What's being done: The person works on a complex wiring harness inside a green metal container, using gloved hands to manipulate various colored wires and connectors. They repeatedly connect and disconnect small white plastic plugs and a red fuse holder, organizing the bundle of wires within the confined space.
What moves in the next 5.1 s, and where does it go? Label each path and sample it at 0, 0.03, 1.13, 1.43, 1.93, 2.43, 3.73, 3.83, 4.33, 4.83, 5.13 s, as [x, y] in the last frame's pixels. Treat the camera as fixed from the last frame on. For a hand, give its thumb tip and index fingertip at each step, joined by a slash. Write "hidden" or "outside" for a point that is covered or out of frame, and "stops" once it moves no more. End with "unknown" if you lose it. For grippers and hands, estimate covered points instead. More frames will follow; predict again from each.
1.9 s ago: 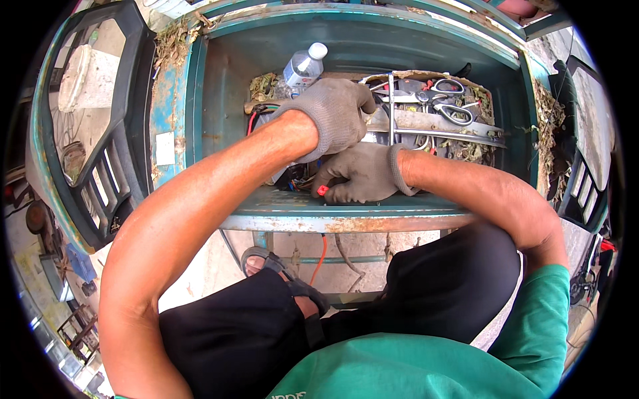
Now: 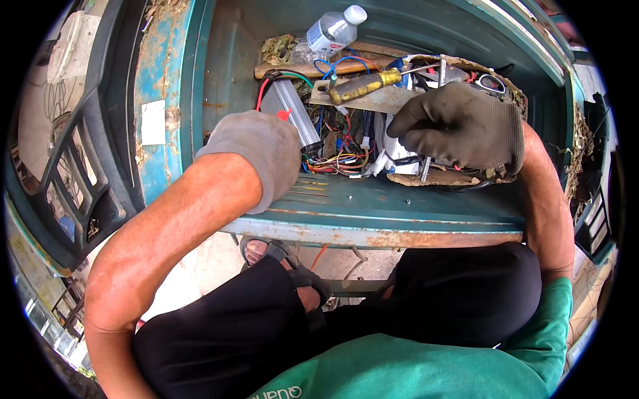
bundle of colored wires with connectors: [337, 152] [337, 152] [350, 154] [350, 156] [344, 158] [359, 163] [334, 169] [326, 170] [322, 172] [318, 172] [316, 172]
left hand: [289, 152]/[263, 160] [289, 152]/[263, 160] [314, 156]/[302, 154] [323, 151]/[322, 145] [311, 151]/[314, 142] [346, 163]/[345, 152] [299, 178]/[300, 170] [286, 182]/[291, 174] [286, 185]/[286, 172] [286, 176]/[292, 169] [288, 181]/[285, 171]
right hand: [411, 143]/[400, 137] [409, 146]/[398, 139] [435, 155]/[423, 138] [434, 161]/[421, 141] [434, 163]/[420, 142] [434, 166]/[420, 145] [431, 162]/[418, 147] [430, 162]/[418, 147] [428, 161]/[412, 147] [370, 171]/[359, 161] [355, 165]/[348, 156]

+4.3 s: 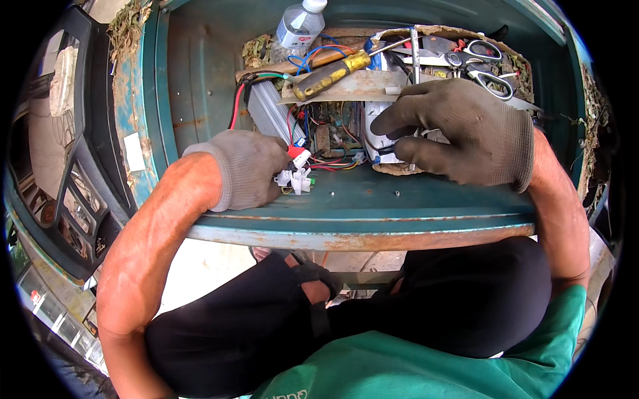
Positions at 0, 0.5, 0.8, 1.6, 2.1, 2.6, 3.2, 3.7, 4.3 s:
bundle of colored wires with connectors: [308, 170] [307, 169] [307, 168] [312, 170] [295, 175] [299, 178] [308, 168] [320, 165] [313, 167]
left hand: [272, 187]/[273, 173] [270, 179]/[279, 170] [273, 183]/[272, 173] [289, 170]/[258, 150] [265, 156]/[259, 149] [284, 158]/[269, 154] [273, 151]/[276, 145] stops
right hand: [405, 149]/[388, 135] [364, 161]/[352, 152] [350, 156]/[344, 147] [308, 141]/[287, 139] [288, 143]/[285, 146] [295, 149]/[294, 156] [329, 122]/[337, 121] [333, 125]/[344, 122] [314, 132]/[315, 137]

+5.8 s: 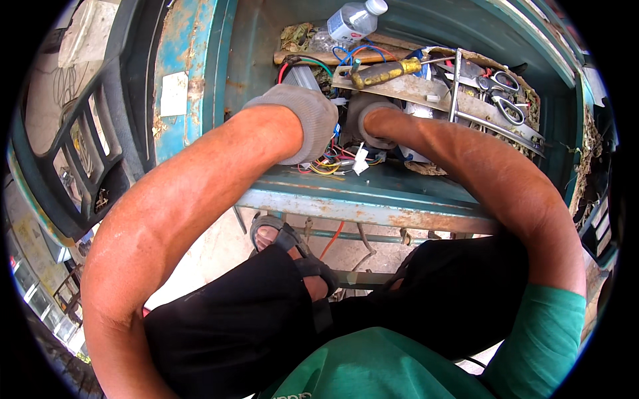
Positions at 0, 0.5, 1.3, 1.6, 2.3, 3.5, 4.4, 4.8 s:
left hand: [314, 132]/[309, 128] [310, 133]/[308, 130] [313, 137]/[303, 133] [314, 142]/[301, 137] [317, 130]/[339, 112] [315, 155]/[317, 149] [314, 118]/[303, 118] [328, 116]/[333, 105]
right hand: [365, 141]/[367, 138] [386, 123]/[379, 119] [352, 144]/[344, 133] [344, 141]/[339, 125] [347, 143]/[338, 132] [341, 135]/[342, 132] [336, 133]/[334, 119] [333, 133]/[327, 116]

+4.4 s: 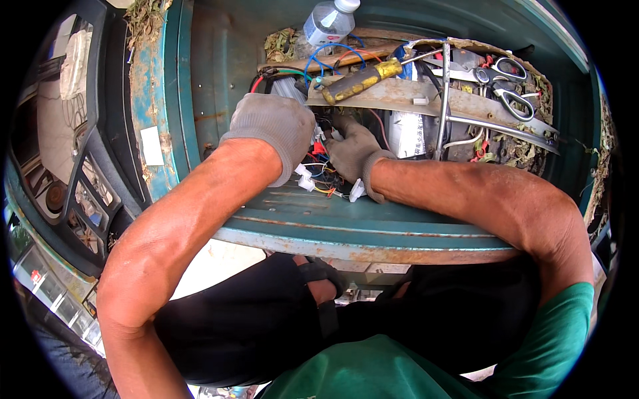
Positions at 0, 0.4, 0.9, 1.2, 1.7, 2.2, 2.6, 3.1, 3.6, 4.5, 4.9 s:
bundle of colored wires with connectors: [321, 174] [321, 173] [324, 169] [336, 173] [351, 162] [349, 160] [350, 155] [350, 154] [348, 155] stops
left hand: [295, 135]/[287, 135] [309, 131]/[318, 116] [300, 142]/[326, 124] [290, 172]/[316, 165] [308, 153]/[307, 148] [323, 131]/[325, 124] [312, 144]/[325, 121] [317, 142]/[320, 125] [322, 135]/[317, 125] [321, 132]/[318, 123] [315, 124]/[318, 117]
right hand: [328, 141]/[326, 125] [324, 142]/[319, 123] [332, 137]/[329, 130] [336, 123]/[341, 122] [338, 128]/[340, 120] [347, 133]/[344, 119] [344, 123]/[344, 119] [363, 134]/[363, 131] [348, 131]/[351, 127] [345, 129]/[344, 119] [350, 133]/[349, 127]

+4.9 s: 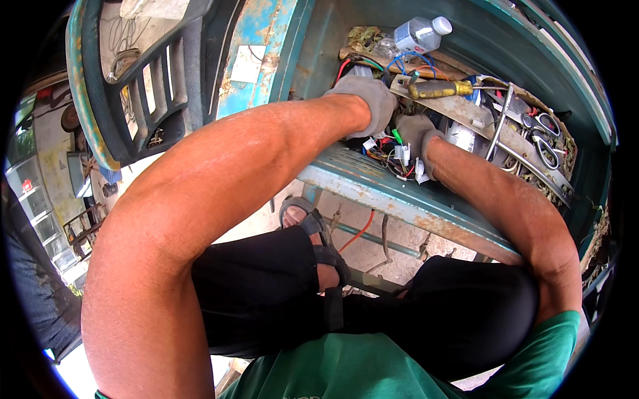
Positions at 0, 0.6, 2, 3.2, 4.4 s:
bundle of colored wires with connectors: [390, 156] [396, 152] [403, 151] [395, 154] [397, 152]
right hand: [400, 136]/[400, 131] [403, 130]/[401, 126] [405, 137]/[408, 136] [389, 119]/[399, 121] [406, 127]/[407, 128]

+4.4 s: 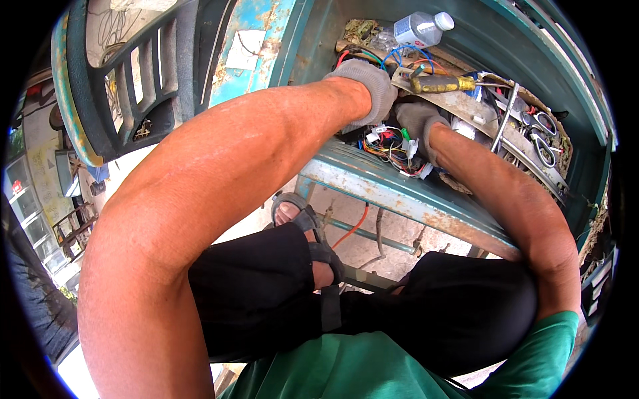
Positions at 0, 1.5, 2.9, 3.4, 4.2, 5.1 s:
left hand: [382, 110]/[375, 102] [375, 103]/[375, 100] [347, 99]/[370, 95] [359, 103]/[374, 101] [364, 106]/[370, 100] [376, 112]/[374, 106]
right hand: [400, 121]/[400, 123] [392, 121]/[395, 116] [403, 122]/[396, 125] [409, 131]/[399, 127] [403, 142]/[386, 130] [399, 139]/[384, 124]

